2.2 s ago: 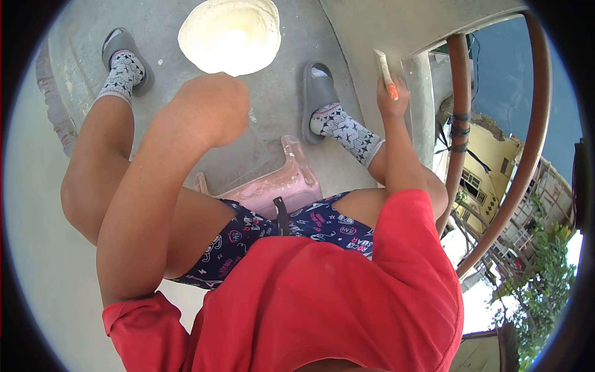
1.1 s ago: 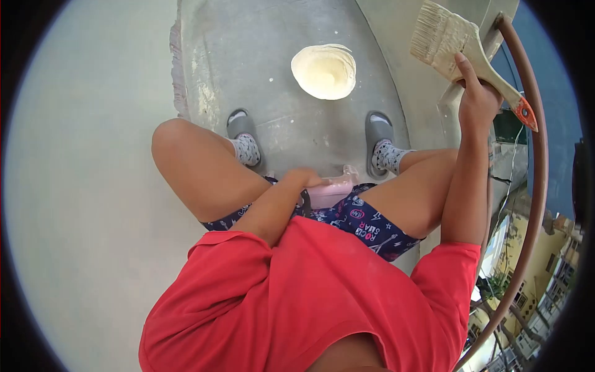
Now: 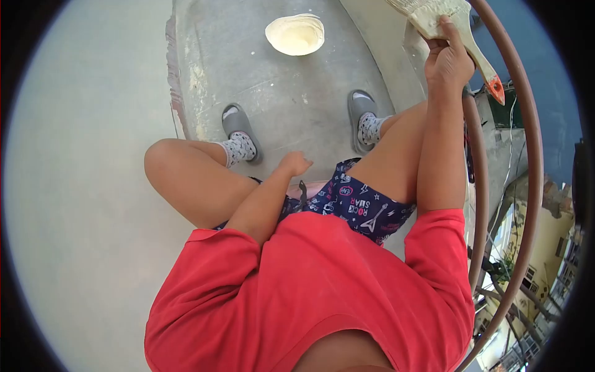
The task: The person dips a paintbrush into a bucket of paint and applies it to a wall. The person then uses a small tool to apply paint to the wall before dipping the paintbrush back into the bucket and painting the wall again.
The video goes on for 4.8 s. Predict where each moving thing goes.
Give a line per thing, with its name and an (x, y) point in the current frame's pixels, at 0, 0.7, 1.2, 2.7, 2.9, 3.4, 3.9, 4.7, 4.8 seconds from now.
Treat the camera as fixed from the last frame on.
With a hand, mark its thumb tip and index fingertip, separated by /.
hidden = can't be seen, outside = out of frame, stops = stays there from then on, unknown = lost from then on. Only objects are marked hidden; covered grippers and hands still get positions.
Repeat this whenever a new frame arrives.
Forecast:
wide paintbrush with orange handle tip: (451, 30) (435, 38) (455, 56) (444, 47) (441, 47) (381, 45) (371, 42) (364, 38) (363, 38)
cream paint bucket: (295, 34) (295, 34) (292, 37) (304, 88) (305, 86) (325, 54) (336, 55) (343, 59) (342, 59)
left hand: (312, 162)/(302, 161) (302, 78)/(301, 86) (289, 51)/(292, 56) (300, 110)/(300, 107) (302, 109)/(302, 106) (332, 87)/(330, 77) (347, 90)/(342, 75) (355, 93)/(351, 77) (355, 94)/(350, 78)
right hand: (444, 21)/(446, 16) (437, 37)/(435, 33) (457, 59)/(454, 56) (446, 41)/(444, 36) (438, 41)/(438, 38) (370, 45)/(373, 38) (360, 46)/(370, 48) (356, 44)/(367, 48) (355, 44)/(367, 49)

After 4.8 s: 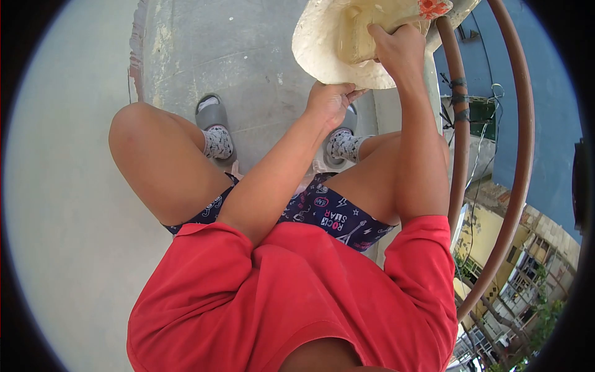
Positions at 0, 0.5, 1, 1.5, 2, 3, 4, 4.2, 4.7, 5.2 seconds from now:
wide paintbrush with orange handle tip: (384, 23) (411, 33) (368, 34) (352, 37) (344, 36) (371, 17) (389, 21) (389, 19) (435, 56) (375, 72)
cream paint bucket: (350, 40) (338, 34) (315, 43) (310, 39) (303, 36) (285, 38) (255, 38) stops
left hand: (354, 83)/(350, 64) (344, 78)/(341, 63) (322, 79)/(322, 70) (318, 79)/(318, 68) (311, 79)/(310, 69) (287, 66)/(286, 60) (262, 66)/(262, 63) (260, 62)/(261, 62) (239, 56)/(239, 61) (220, 45)/(233, 26)
right hand: (375, 28)/(383, 37) (391, 21)/(399, 21) (342, 36)/(350, 29) (333, 42)/(342, 35) (331, 43)/(339, 38) (368, 13)/(366, 14) (389, 18)/(388, 16) (390, 16)/(389, 16) (437, 55)/(436, 49) (370, 70)/(376, 66)

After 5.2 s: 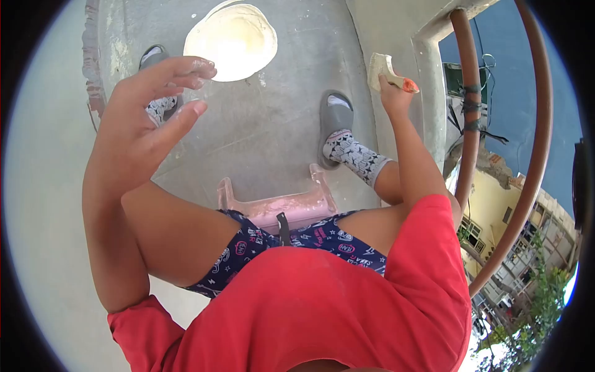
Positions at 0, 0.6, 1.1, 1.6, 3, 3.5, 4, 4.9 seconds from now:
wide paintbrush with orange handle tip: (388, 76) (377, 74) (367, 70) (375, 69) (415, 62) (410, 59) (419, 65) (383, 82)
left hand: (189, 107)/(203, 62) (150, 120)/(172, 56) (154, 121)/(164, 59) (148, 116)/(163, 59) (173, 81)/(189, 33) (184, 72)/(201, 28) (177, 70)/(192, 30) (240, 41)/(252, 11)
right hand: (382, 75)/(388, 67) (375, 76)/(376, 59) (368, 73)/(366, 59) (374, 74)/(373, 60) (408, 59)/(408, 44) (407, 63)/(405, 48) (414, 62)/(414, 45) (380, 87)/(379, 70)

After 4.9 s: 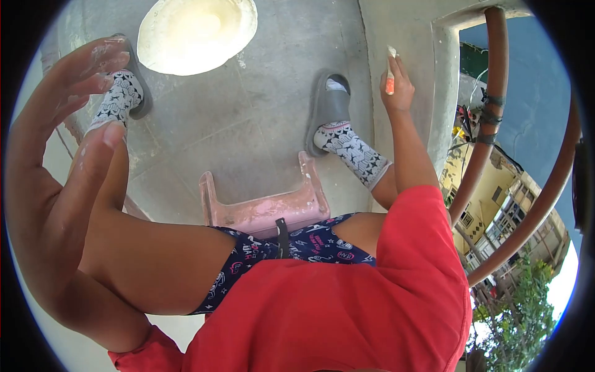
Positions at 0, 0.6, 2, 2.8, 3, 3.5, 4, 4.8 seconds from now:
wide paintbrush with orange handle tip: (390, 70) (398, 78) (394, 78) (431, 57) (436, 57) (384, 84) (428, 104) (470, 103)
left hand: (197, 52)/outside (123, 108)/(126, 59) (102, 99)/(119, 28) (104, 86)/(114, 27) (101, 82)/(108, 23) (109, 80)/(116, 29) (118, 57)/(131, 10) (118, 91)/(113, 57)
right hand: (386, 74)/(387, 56) (394, 73)/(398, 56) (396, 82)/(395, 65) (425, 60)/(426, 42) (429, 57)/(431, 37) (387, 90)/(383, 72) (423, 104)/(428, 87) (461, 100)/(470, 81)

